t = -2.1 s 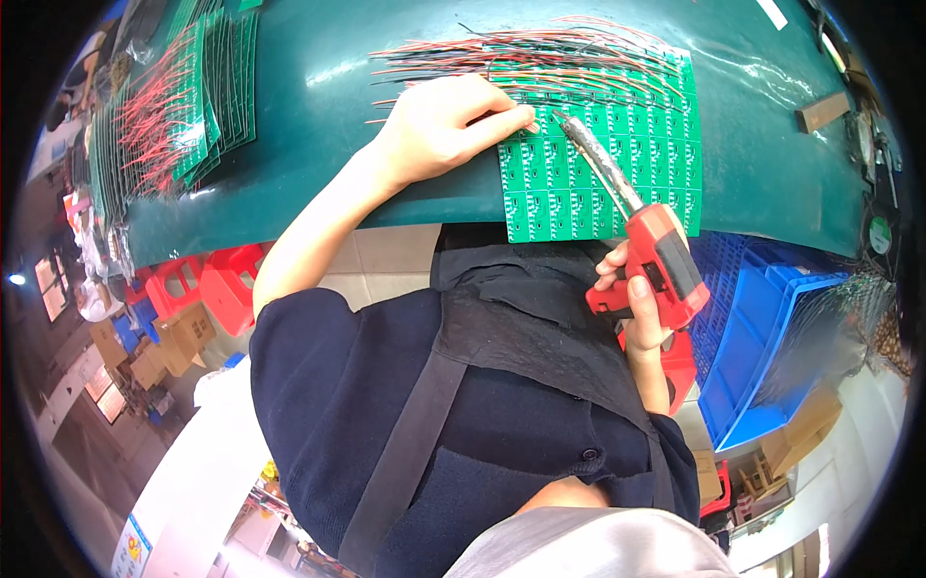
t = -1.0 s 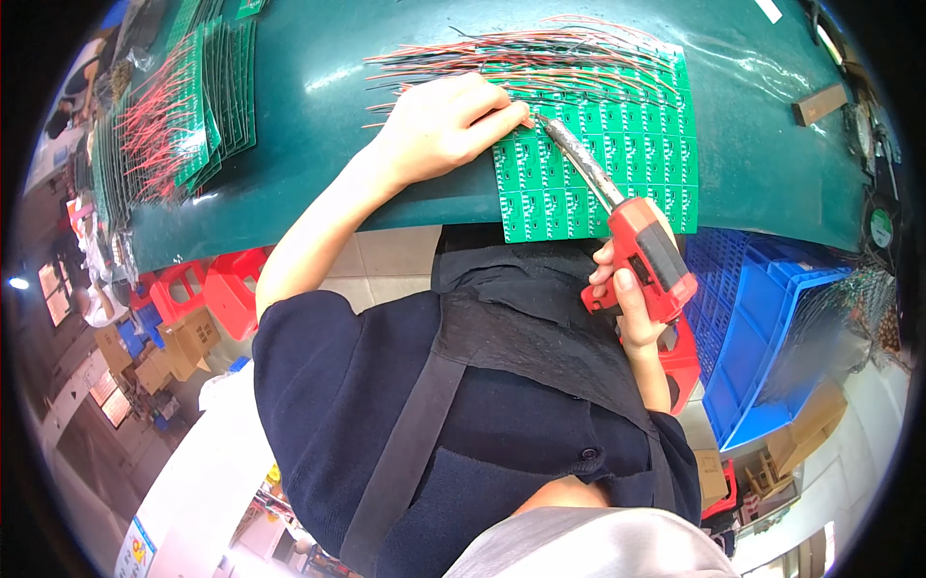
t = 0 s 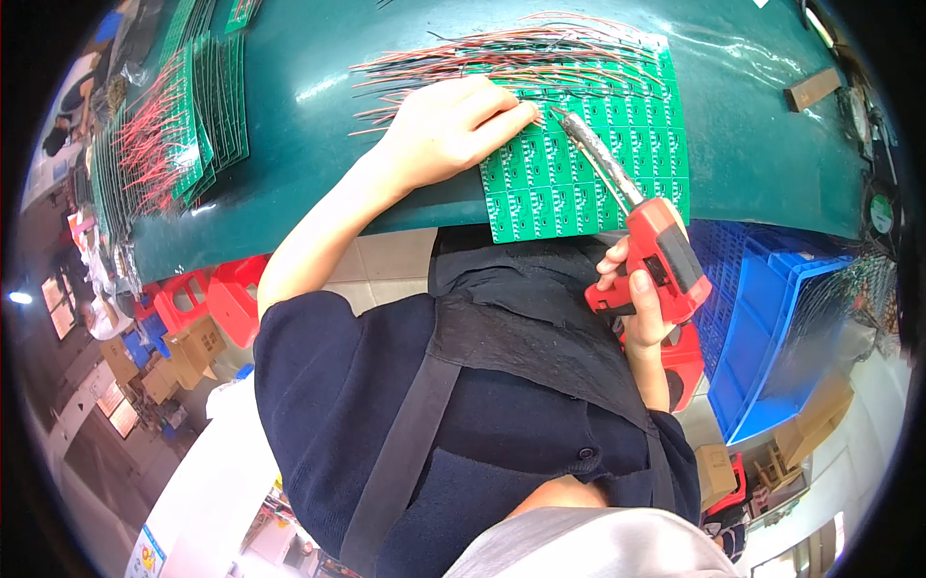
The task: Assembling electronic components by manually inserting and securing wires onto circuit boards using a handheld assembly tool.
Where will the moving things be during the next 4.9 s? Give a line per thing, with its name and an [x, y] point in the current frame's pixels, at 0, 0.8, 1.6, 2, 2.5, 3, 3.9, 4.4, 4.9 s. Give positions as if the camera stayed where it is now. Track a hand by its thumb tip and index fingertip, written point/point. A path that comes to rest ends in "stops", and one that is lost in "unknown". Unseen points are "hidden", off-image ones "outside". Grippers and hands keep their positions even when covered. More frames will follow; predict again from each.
red soldering gun: [660, 251] [673, 251] [678, 254] [669, 248] [683, 251] [688, 254] stops
left hand: [502, 130]/[532, 110] [504, 126]/[534, 108] [516, 127]/[553, 110] [524, 122]/[557, 105] [525, 123]/[554, 107] [541, 124]/[571, 109] [546, 116]/[575, 102] [566, 115]/[591, 102] [569, 114]/[595, 103]
right hand: [638, 273]/[641, 224] [653, 271]/[636, 239] [659, 275]/[659, 222] [645, 269]/[648, 222] [664, 271]/[656, 226] [671, 272]/[662, 228] [675, 270]/[668, 227] [680, 271]/[670, 233] [674, 266]/[677, 219]

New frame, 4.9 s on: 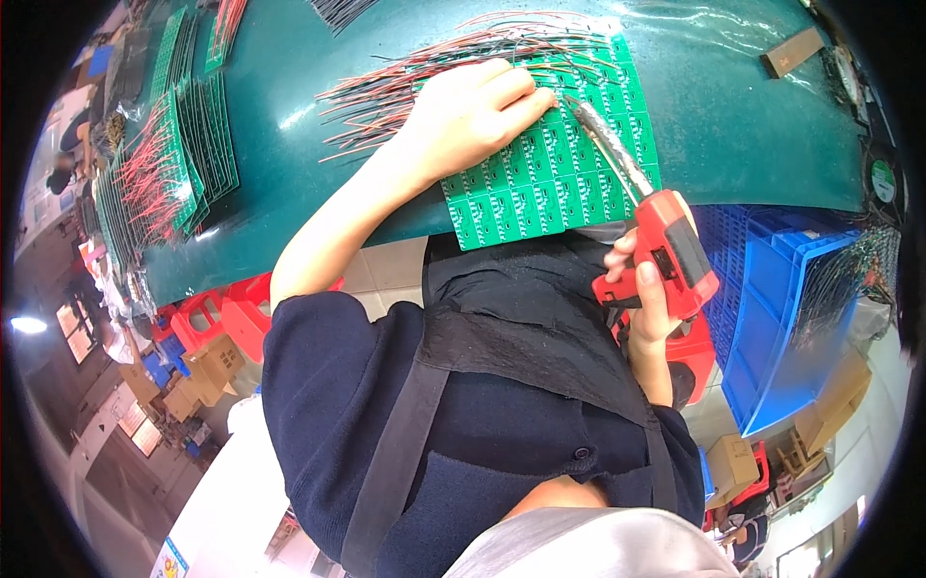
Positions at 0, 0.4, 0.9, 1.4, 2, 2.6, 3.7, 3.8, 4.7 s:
red soldering gun: [667, 241] [685, 245] [683, 240] [691, 242] [682, 239] [697, 244] [706, 245] [704, 244] [723, 262]
left hand: [526, 112]/[550, 97] [525, 117]/[549, 97] [545, 110]/[570, 96] [548, 109]/[567, 93] [547, 108]/[567, 95] [562, 107]/[586, 95] [583, 101]/[608, 93] [583, 98]/[606, 91] [591, 64]/[603, 54]
right hand: [646, 258]/[651, 208] [668, 265]/[659, 217] [666, 258]/[658, 216] [673, 259]/[667, 214] [660, 257]/[656, 217] [678, 265]/[690, 207] [680, 263]/[693, 212] [686, 260]/[675, 229] [704, 277]/[690, 241]

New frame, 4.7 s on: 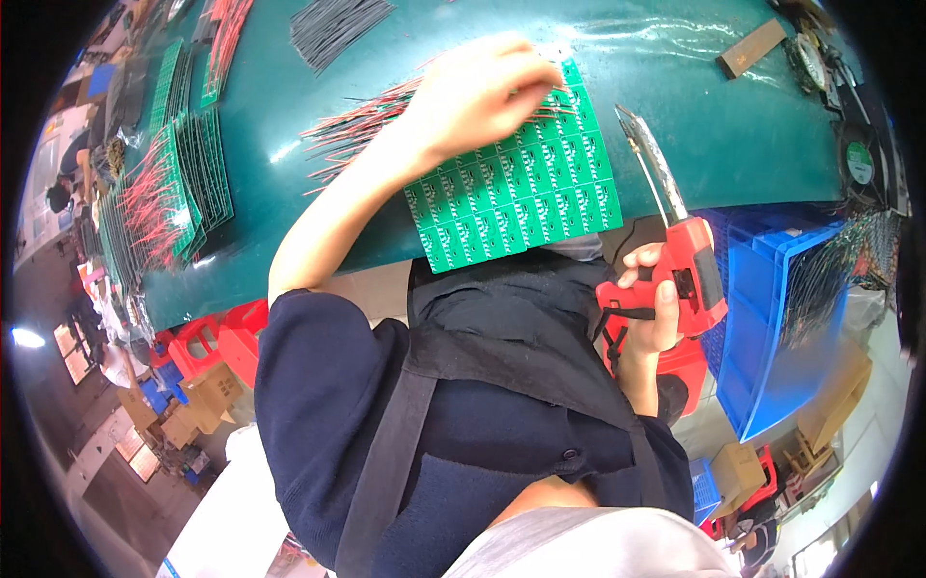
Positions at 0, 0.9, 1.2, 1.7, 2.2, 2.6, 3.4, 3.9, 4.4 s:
red soldering gun: [686, 266] [790, 299] [705, 274] [620, 268] [556, 252] [536, 260] [559, 258] stops
left hand: [542, 92]/[552, 81] [371, 18]/[358, 17] [357, 16]/[349, 17] [300, 128]/[296, 133] [377, 184]/[391, 166] [384, 189]/[399, 171] [385, 187]/[397, 169] [399, 184]/[412, 169] [400, 182]/[411, 168]
right hand: [666, 283]/[652, 250] [759, 306]/[802, 232] [674, 293]/[697, 221] [582, 291]/[610, 214] [539, 279]/[527, 245] [513, 290]/[507, 257] [534, 288]/[535, 242] [538, 287]/[537, 247] [541, 285]/[538, 244]

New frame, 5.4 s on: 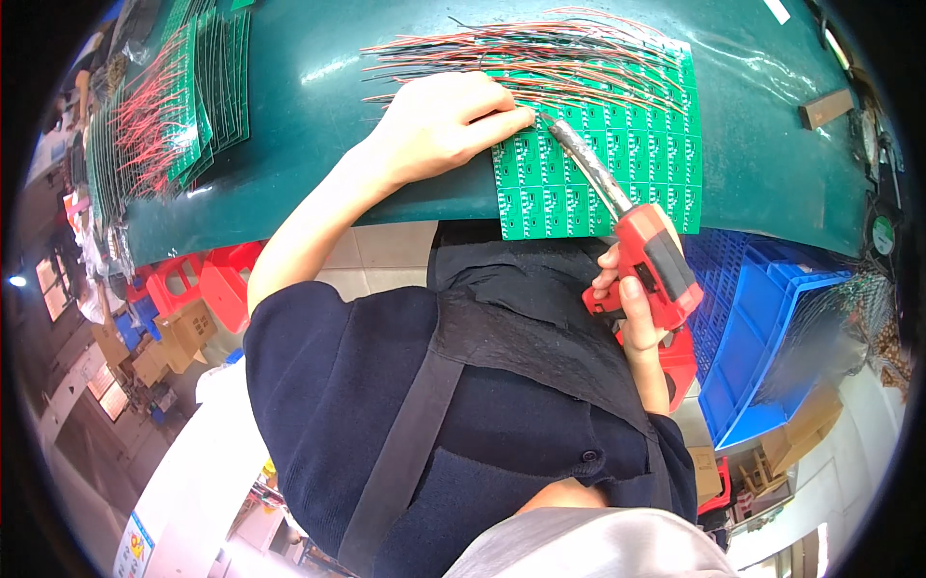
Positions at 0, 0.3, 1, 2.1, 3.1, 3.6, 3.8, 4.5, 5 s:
red soldering gun: [651, 256] [658, 260] [668, 260] [680, 262] [672, 260] [684, 263] [688, 266] [680, 256] [696, 262]
left hand: [501, 125]/[530, 114] [505, 124]/[530, 114] [526, 123]/[550, 111] [523, 118]/[548, 109] unknown
right hand: [625, 277]/[634, 223] [630, 283]/[651, 213] [643, 282]/[643, 240] [660, 285]/[654, 238] [645, 282]/[646, 238] [666, 285]/[660, 235] [672, 286]/[666, 236] [660, 276]/[651, 242] [679, 284]/[662, 243]

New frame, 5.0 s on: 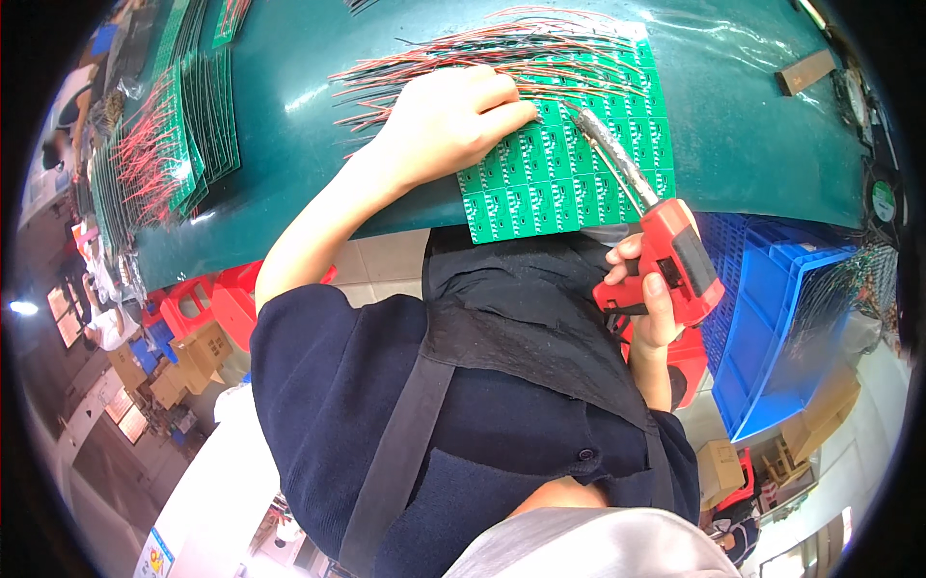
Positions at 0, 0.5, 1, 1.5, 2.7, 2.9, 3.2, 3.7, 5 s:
red soldering gun: [673, 249] [669, 246] [681, 250] [684, 250] [694, 252] [691, 248] [702, 256] stops
left hand: [508, 122]/[530, 111] [522, 113]/[543, 104] [524, 112]/[541, 103] [545, 112]/[568, 103] [575, 109]/[592, 100] [576, 110]/[590, 99] [576, 110]/[590, 99] [600, 105]/[608, 93] [599, 101]/[603, 90]
right hand: [654, 272]/[636, 232] [644, 268]/[654, 216] [664, 271]/[647, 229] [668, 269]/[655, 230] [679, 270]/[668, 230] [677, 265]/[666, 229] [688, 273]/[672, 235] [689, 273]/[676, 238] [687, 270]/[697, 224]

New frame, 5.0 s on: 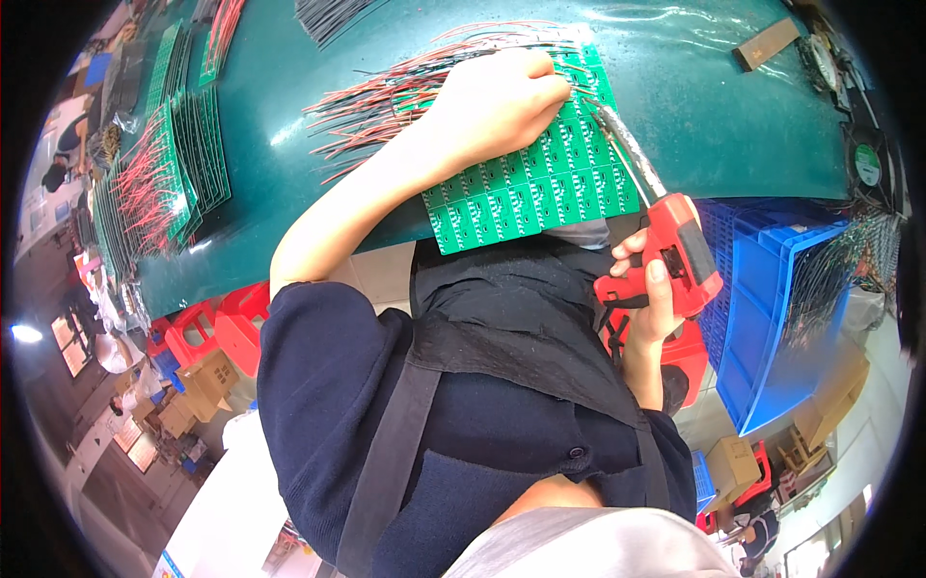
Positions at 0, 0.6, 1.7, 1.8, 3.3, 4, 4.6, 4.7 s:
red soldering gun: [676, 244] [686, 251] [696, 253] [697, 254] [677, 244] [680, 240] [699, 249] [705, 247]
left hand: [554, 106]/[556, 94] [555, 104]/[556, 95] outside outside [552, 104]/[561, 92] [552, 103]/[565, 91] [553, 104]/[563, 91] [544, 102]/[557, 89]
right hand: [657, 261]/[665, 214] [668, 266]/[652, 237] [680, 269]/[662, 237] [681, 268]/[662, 237] [655, 256]/[657, 221] [660, 256]/[665, 217] [680, 262]/[670, 228] [684, 260]/[674, 226]

